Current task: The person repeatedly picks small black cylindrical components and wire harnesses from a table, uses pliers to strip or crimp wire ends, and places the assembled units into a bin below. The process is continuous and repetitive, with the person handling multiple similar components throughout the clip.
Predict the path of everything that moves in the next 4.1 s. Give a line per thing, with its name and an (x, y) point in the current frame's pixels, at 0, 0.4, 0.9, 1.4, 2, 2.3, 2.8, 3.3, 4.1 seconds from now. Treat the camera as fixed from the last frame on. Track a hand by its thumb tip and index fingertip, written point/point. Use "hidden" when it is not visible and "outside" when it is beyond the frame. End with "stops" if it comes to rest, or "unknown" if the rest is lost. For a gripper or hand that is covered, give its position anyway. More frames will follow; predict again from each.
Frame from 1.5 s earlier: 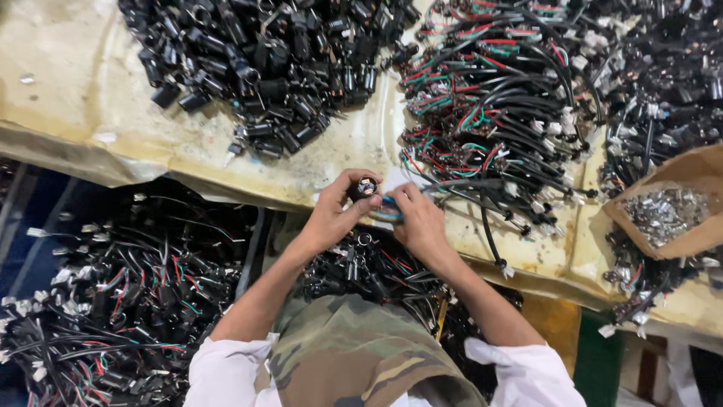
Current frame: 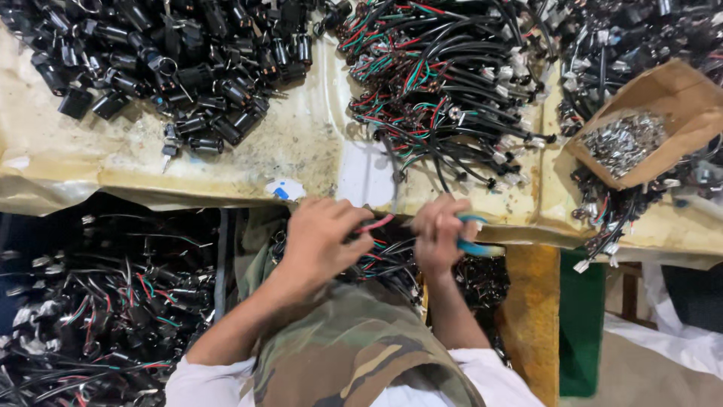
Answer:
blue-handled pliers: (470, 234) (482, 142) (461, 124) (563, 87) (368, 173) (365, 179) (432, 198) (395, 203) (452, 133)
black cylindrical switch: hidden hidden hidden hidden hidden (339, 131) (352, 217) (361, 219) (314, 288)
black wire harness: hidden hidden hidden hidden hidden hidden (403, 174) (426, 148) (349, 306)
left hand: (371, 245)/(368, 228) (340, 287)/(364, 265) (321, 38)/outside (313, 65)/(307, 46) (309, 56)/(309, 14) (350, 135)/(343, 107) (370, 231)/(374, 213) (377, 232)/(372, 216) (335, 307)/(359, 290)
right hand: (455, 214)/(447, 221) (473, 144)/(489, 131) (439, 113)/(453, 113) (547, 89)/(514, 93) (369, 178)/(370, 161) (367, 195)/(366, 167) (387, 202)/(396, 192) (374, 205)/(384, 203) (438, 136)/(450, 125)

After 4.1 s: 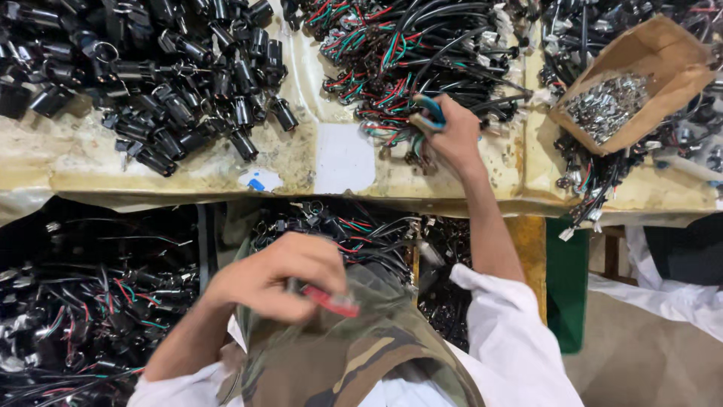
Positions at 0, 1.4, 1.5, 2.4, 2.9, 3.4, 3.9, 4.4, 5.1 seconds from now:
blue-handled pliers: (428, 114) (357, 184) (360, 182) (454, 242) (457, 235) (487, 216) (424, 155) (352, 167) (399, 222)
black cylindrical switch: hidden (305, 151) (303, 153) (338, 227) (343, 251) (323, 276) hidden hidden hidden
black wire harness: hidden hidden hidden (399, 144) (358, 176) (370, 221) hidden hidden hidden
black cylindrical switch: hidden hidden hidden hidden hidden hidden hidden (298, 97) (355, 234)
black wire harness: hidden hidden hidden hidden hidden hidden (440, 90) (424, 129) (358, 120)
left hand: (319, 303)/(342, 285) (294, 153)/(313, 138) (286, 147)/(313, 137) (355, 245)/(357, 222) (360, 254)/(359, 236) (338, 295)/(347, 272) (315, 153)/(306, 126) (305, 111)/(285, 81) (372, 255)/(372, 228)
right hand: (415, 118)/(426, 106) (347, 183)/(362, 172) (347, 187)/(361, 175) (385, 243)/(396, 223) (418, 265)/(408, 237) (460, 240)/(445, 226) (399, 137)/(400, 132) (352, 177)/(356, 148) (379, 236)/(380, 220)

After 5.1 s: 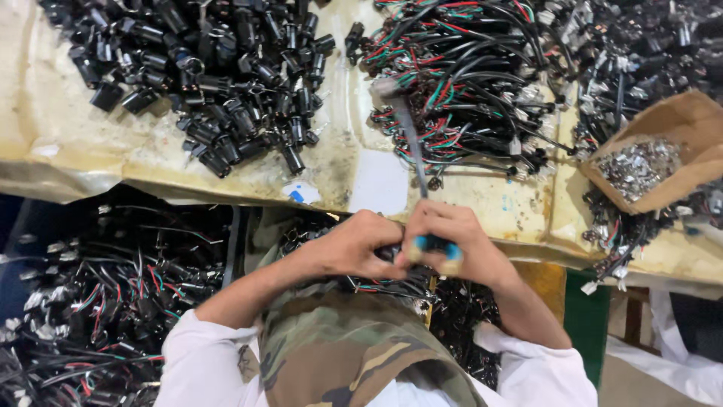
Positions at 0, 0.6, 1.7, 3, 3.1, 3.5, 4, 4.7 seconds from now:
blue-handled pliers: (435, 249) (496, 274) (380, 196) (463, 244) (507, 269) (412, 231) (487, 275) (404, 183)
black cylindrical switch: (387, 252) (404, 290) hidden hidden hidden hidden hidden hidden
black wire harness: (412, 147) (406, 216) hidden hidden hidden hidden hidden hidden
black cylindrical switch: hidden hidden (341, 71) (374, 209) (383, 235) (371, 244) (402, 282) hidden
black wire harness: hidden hidden hidden (441, 193) (457, 191) (395, 184) (423, 205) hidden
left hand: (401, 275)/(405, 250) (425, 303)/(406, 287) (354, 85)/(341, 66) (381, 220)/(392, 205) (392, 255)/(405, 232) (388, 259)/(382, 242) (419, 306)/(406, 283) (331, 95)/(307, 88)
right hand: (413, 259)/(417, 244) (500, 288)/(461, 289) (379, 203)/(388, 185) (417, 238)/(433, 229) (425, 257)/(445, 245) (385, 240)/(401, 233) (490, 297)/(453, 291) (396, 189)/(398, 179)

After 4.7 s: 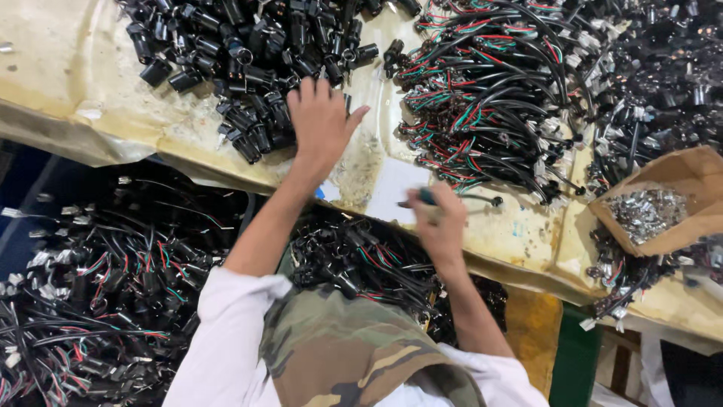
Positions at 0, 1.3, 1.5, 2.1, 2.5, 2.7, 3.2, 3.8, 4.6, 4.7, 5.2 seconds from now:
blue-handled pliers: (423, 200) (442, 260) (434, 244) (500, 283) (420, 161) (405, 191) (423, 187) (567, 277) (532, 255) (530, 245) (458, 256)
black cylindrical switch: hidden (399, 262) (393, 252) (416, 289) hidden hidden hidden hidden hidden hidden hidden
black wire harness: (473, 198) (413, 191) (404, 190) (423, 220) hidden hidden hidden hidden hidden hidden hidden
black cylindrical switch: hidden (324, 162) (324, 162) (324, 162) (324, 162) (335, 162) (370, 164) (396, 243) (434, 287) (434, 285) hidden
left hand: (363, 109)/(342, 100) (417, 282)/(410, 265) (409, 267)/(406, 248) (431, 307)/(427, 288) (352, 298)/(374, 278) (313, 199)/(346, 180) (377, 185)/(372, 154) (410, 257)/(413, 241) (441, 297)/(430, 279) (439, 296)/(430, 279) (408, 248)/(410, 235)
right hand: (414, 205)/(417, 195) (420, 272)/(425, 254) (398, 240)/(417, 234) (497, 299)/(463, 294) (430, 167)/(431, 156) (418, 202)/(415, 180) (430, 199)/(428, 180) (498, 252)/(506, 233) (585, 261)/(519, 269) (572, 247)/(516, 260) (437, 239)/(452, 241)

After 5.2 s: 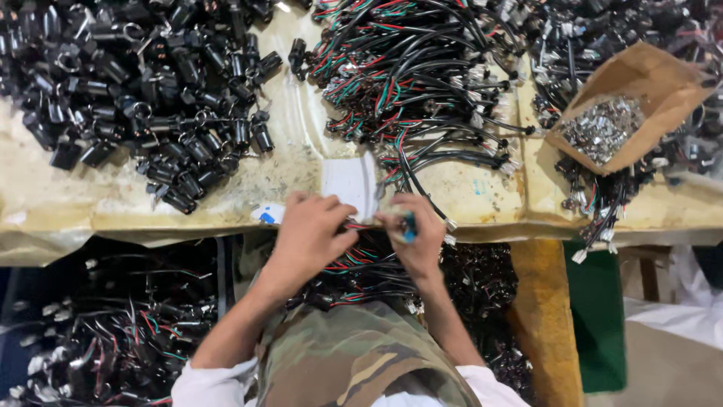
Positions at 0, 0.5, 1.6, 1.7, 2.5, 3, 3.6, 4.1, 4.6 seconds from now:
blue-handled pliers: (406, 225) (432, 128) (422, 122) (414, 118) (420, 114) (329, 155) (330, 187) (352, 202) (417, 193)
black cylindrical switch: hidden hidden hidden hidden (276, 167) (267, 192) (283, 200) (318, 225) (355, 268)
black wire harness: hidden hidden hidden hidden hidden (306, 91) (318, 116) (300, 169) (325, 200)
left hand: (353, 234)/(351, 220) (334, 299)/(357, 270) (279, 58)/(269, 38) (293, 35)/(268, 5) (290, 182)/(289, 148) (287, 207)/(281, 188) (304, 214)/(301, 192) (341, 240)/(328, 225) (368, 286)/(353, 261)
right hand: (379, 215)/(396, 212) (436, 141)/(436, 118) (416, 136)/(418, 115) (412, 133)/(415, 109) (394, 111)/(396, 107) (321, 170)/(319, 155) (331, 195)/(330, 175) (316, 220)/(325, 205) (449, 184)/(404, 221)

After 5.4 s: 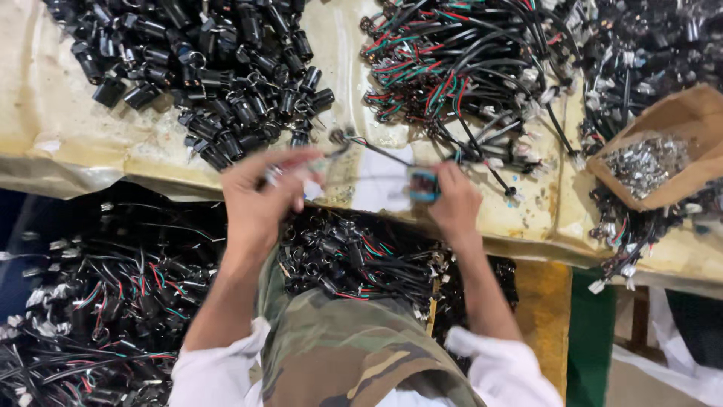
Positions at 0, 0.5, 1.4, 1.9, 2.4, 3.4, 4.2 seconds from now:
blue-handled pliers: (423, 184) (394, 148) (369, 177) (469, 235) (465, 247) (479, 273) (427, 165)
black cylindrical switch: (287, 143) (287, 143) (349, 148) (342, 197) (367, 209) (397, 292) hidden
black wire harness: hidden hidden (423, 143) (434, 157) (449, 178) (408, 211) hidden
left hand: (304, 176)/(309, 158) (344, 311)/(370, 294) (362, 168)/(351, 137) (328, 180)/(353, 188) (378, 221)/(378, 206) (414, 305)/(409, 290) (326, 104)/(316, 86)
right hand: (418, 185)/(432, 175) (374, 166)/(385, 137) (370, 189)/(377, 171) (424, 215)/(431, 211) (427, 242)/(445, 239) (487, 291)/(444, 281) (428, 171)/(431, 157)

